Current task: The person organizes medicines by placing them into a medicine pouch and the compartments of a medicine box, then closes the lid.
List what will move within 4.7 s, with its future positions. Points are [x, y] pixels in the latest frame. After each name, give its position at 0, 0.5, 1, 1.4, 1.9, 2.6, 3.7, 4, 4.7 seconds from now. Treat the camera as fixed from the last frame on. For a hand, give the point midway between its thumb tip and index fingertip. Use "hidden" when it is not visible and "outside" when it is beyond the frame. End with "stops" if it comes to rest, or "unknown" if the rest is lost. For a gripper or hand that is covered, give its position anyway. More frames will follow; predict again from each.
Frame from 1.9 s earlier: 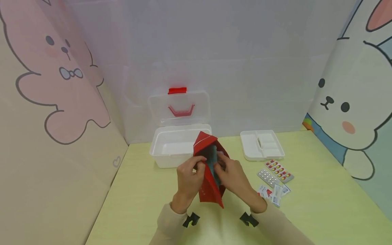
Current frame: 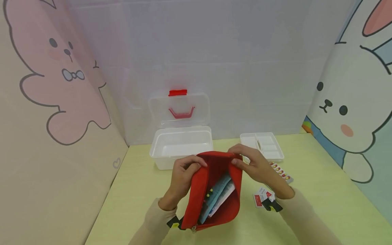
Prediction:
red zippered medicine pouch: [213, 189] [213, 182] [217, 171] [227, 154] [230, 148] [222, 145] [220, 135] [222, 137] [232, 141]
left hand: [201, 165] [204, 168] [197, 164] [184, 162] [196, 161] [191, 159] [203, 161] [207, 162] [205, 158]
right hand: [229, 159] [238, 150] [248, 144] [265, 135] [267, 135] [265, 134] [200, 160] [203, 162] [204, 162]

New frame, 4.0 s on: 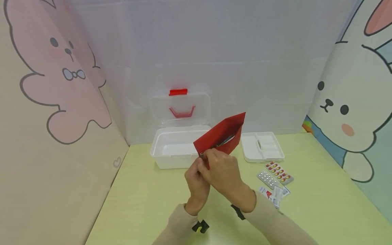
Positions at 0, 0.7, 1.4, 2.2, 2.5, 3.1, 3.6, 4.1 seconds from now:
red zippered medicine pouch: [222, 136] [232, 140] [236, 144] [228, 144] [225, 145] [216, 150] [212, 151] [212, 153]
left hand: [207, 162] [205, 157] [205, 158] [196, 156] [193, 156] [186, 160] [179, 158] [177, 156]
right hand: [203, 161] [204, 162] [207, 162] [216, 156] [220, 155] [231, 151] [248, 147] [256, 146]

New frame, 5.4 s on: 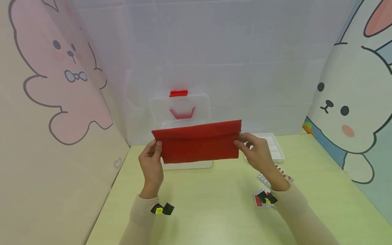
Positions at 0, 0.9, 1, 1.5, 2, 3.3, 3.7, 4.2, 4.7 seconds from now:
red zippered medicine pouch: [198, 142] [179, 129] [179, 129] [178, 134] [180, 141] [181, 147] [182, 148] [183, 146] [185, 145]
left hand: [160, 140] [144, 126] [145, 126] [147, 131] [151, 139] [153, 144] [155, 143] [155, 141] [155, 140]
right hand: [234, 142] [211, 129] [210, 129] [207, 133] [207, 139] [205, 143] [207, 145] [208, 140] [210, 137]

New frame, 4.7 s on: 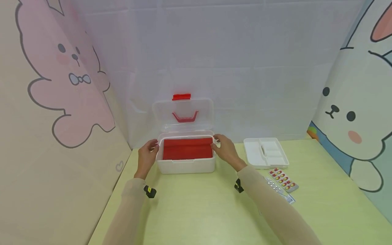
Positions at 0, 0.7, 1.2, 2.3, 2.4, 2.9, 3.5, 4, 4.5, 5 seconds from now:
left hand: [157, 143] [159, 140] [171, 135] [233, 139] [235, 140] [239, 147] [246, 162] [246, 164] [246, 160] [246, 158]
right hand: [213, 141] [213, 140] [227, 136] [268, 139] [270, 140] [283, 147] [287, 156] [286, 159] [287, 154] [289, 146]

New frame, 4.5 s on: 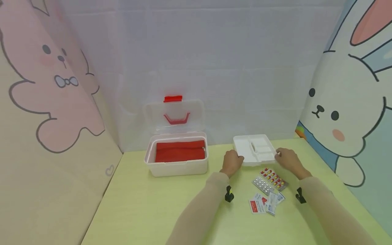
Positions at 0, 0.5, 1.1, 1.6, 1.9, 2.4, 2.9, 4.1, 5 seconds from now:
white compartment tray: [255, 149] [259, 147] [255, 149] [249, 160] [244, 166] [232, 179] [221, 193] [217, 202] [217, 198]
left hand: [238, 160] [238, 158] [232, 163] [224, 176] [218, 184] [206, 200] [196, 214] [191, 217] [190, 198]
right hand: [277, 153] [278, 146] [277, 147] [271, 154] [265, 161] [253, 173] [240, 186] [235, 191] [238, 184]

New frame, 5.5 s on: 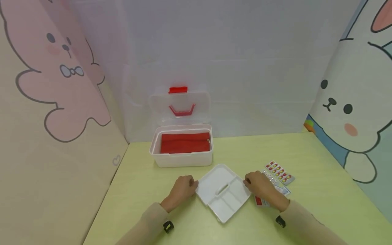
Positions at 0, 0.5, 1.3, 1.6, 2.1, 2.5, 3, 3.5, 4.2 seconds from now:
small red and white sachet: [259, 201] [259, 201] [259, 201] [259, 201] [259, 201] [259, 201] [259, 201] [259, 197] [256, 185]
left hand: [195, 185] [200, 199] stops
right hand: [245, 185] [247, 191] [249, 196] [248, 195] [252, 179] [265, 178] [261, 195] [259, 198] [258, 181]

